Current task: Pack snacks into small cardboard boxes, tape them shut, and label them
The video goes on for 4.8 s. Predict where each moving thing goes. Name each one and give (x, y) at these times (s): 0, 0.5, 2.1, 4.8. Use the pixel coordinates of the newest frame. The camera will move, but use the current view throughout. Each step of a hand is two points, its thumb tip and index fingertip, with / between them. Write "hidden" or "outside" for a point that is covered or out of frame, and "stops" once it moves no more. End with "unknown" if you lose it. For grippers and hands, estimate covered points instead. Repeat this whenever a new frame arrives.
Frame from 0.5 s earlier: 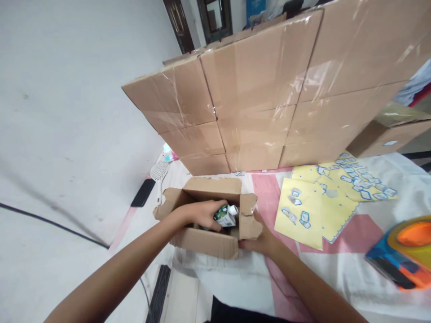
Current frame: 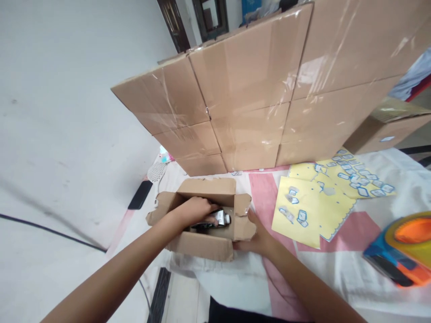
small oblong cardboard box: (203, 221) (205, 220) (210, 224) (213, 228)
left hand: (218, 227)/(216, 214) (205, 223)/(207, 207) (228, 240)/(222, 212) outside/(225, 319)
right hand: (230, 244)/(230, 205) (231, 245)/(230, 204) outside unknown

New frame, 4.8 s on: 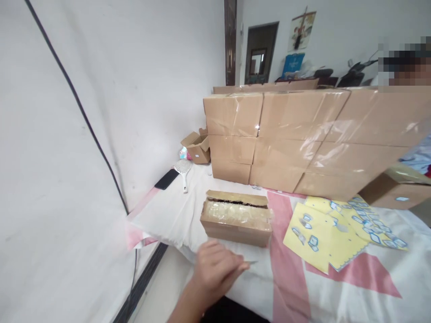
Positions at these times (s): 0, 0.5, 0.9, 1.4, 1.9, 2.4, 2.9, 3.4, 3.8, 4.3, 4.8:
small oblong cardboard box: (237, 219) (237, 219) (237, 219) (237, 219) (236, 215) (237, 214) (231, 213) stops
strip of clear tape: (249, 264) (207, 236) (219, 232) (243, 241) (228, 200) (237, 203) hidden hidden hidden hidden hidden
left hand: (251, 271)/(251, 272) (202, 235)/(207, 233) (215, 239)/(218, 235) (219, 248)/(215, 230) (229, 221)/(223, 198) (231, 223)/(235, 213) (228, 225)/(232, 218) (226, 226)/(229, 215) (225, 231)/(230, 219) (321, 252)/(318, 235) (306, 249)/(306, 229)

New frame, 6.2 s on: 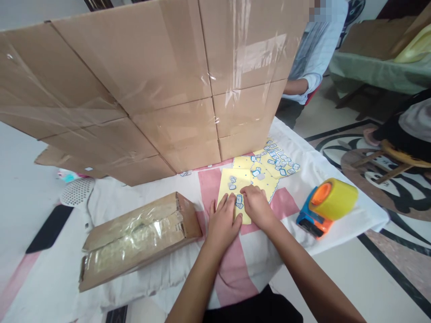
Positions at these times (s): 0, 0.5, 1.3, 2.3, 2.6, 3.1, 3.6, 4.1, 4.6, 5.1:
small white label with blue border: hidden hidden hidden (256, 168) (234, 197) (220, 192) (221, 195) (230, 198) (230, 199) (226, 197)
left hand: (238, 214)/(237, 195) (239, 214)/(238, 196) (241, 215)/(242, 201) (244, 215)/(247, 202) (229, 198)/(230, 195) (220, 194)/(216, 192) (222, 196)/(218, 200) (227, 198)/(229, 204) (227, 199)/(228, 205) (225, 198)/(226, 200)
right hand: (246, 195)/(241, 193) (245, 194)/(243, 196) (248, 194)/(244, 194) (259, 169)/(256, 170) (238, 194)/(233, 193) (250, 183)/(246, 179) (236, 193)/(232, 195) (234, 195)/(236, 202) (234, 198)/(236, 199) (231, 202)/(233, 204)

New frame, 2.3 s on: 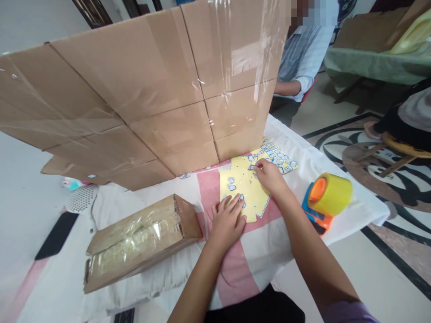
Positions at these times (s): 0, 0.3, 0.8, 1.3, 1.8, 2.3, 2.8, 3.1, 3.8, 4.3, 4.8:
small white label with blue border: (254, 168) (232, 197) (218, 193) (219, 196) (228, 198) (228, 199) (224, 197) (224, 197) (226, 198) (226, 197) (226, 201)
left hand: (243, 215)/(246, 202) (227, 198)/(229, 196) (218, 194)/(215, 193) (220, 196)/(216, 201) (225, 198)/(228, 204) (225, 200)/(227, 205) (223, 198)/(225, 201) (222, 198)/(223, 203) (224, 202)/(227, 203) (224, 203)/(227, 205) (224, 204)/(226, 208)
right hand: (256, 169)/(254, 170) (235, 194)/(230, 194) (248, 183)/(244, 179) (234, 193)/(230, 195) (232, 195)/(234, 202) (232, 198)/(234, 200) (229, 202)/(231, 204) (227, 203)/(231, 206) (228, 201)/(227, 206) (229, 200)/(229, 205) (230, 202)/(232, 206)

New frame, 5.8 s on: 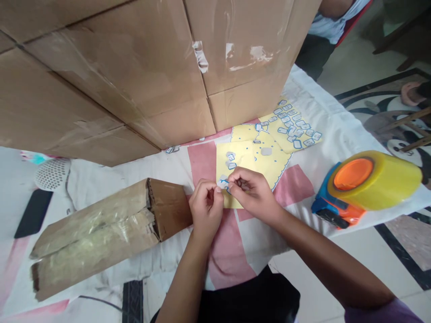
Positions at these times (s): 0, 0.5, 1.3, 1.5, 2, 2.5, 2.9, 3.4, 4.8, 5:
small white label with blue border: (223, 183) (223, 183) (223, 183) (224, 184) (224, 184) (220, 183) (216, 183) (216, 188) (218, 188) (214, 189)
right hand: (230, 184)/(234, 190) (231, 183)/(235, 189) (233, 181)/(239, 187) (235, 181)/(239, 187) (237, 180)/(241, 185) (245, 170)/(247, 176) (238, 177)/(239, 177) (242, 165)/(238, 164) (219, 191)/(220, 192) (222, 190)/(217, 192)

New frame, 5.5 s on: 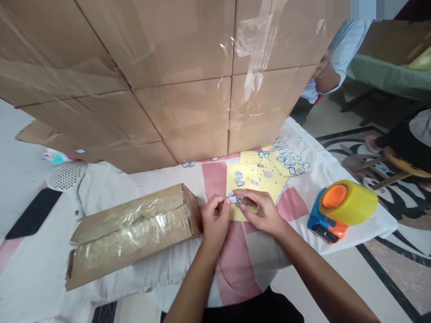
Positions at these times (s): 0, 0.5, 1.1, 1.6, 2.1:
small oblong cardboard box: (135, 235) (135, 235) (146, 226) (147, 228) (145, 229)
small white label with blue border: (231, 200) (226, 197) (195, 212) (194, 213) (190, 214)
left hand: (228, 199)/(230, 206) (215, 270)/(219, 250) (126, 239)/(128, 210) (125, 241)/(129, 209) (126, 243)/(129, 211)
right hand: (238, 203)/(231, 195) (229, 195)/(226, 204) (200, 210)/(195, 216) (199, 211)/(193, 216) (193, 210)/(197, 202)

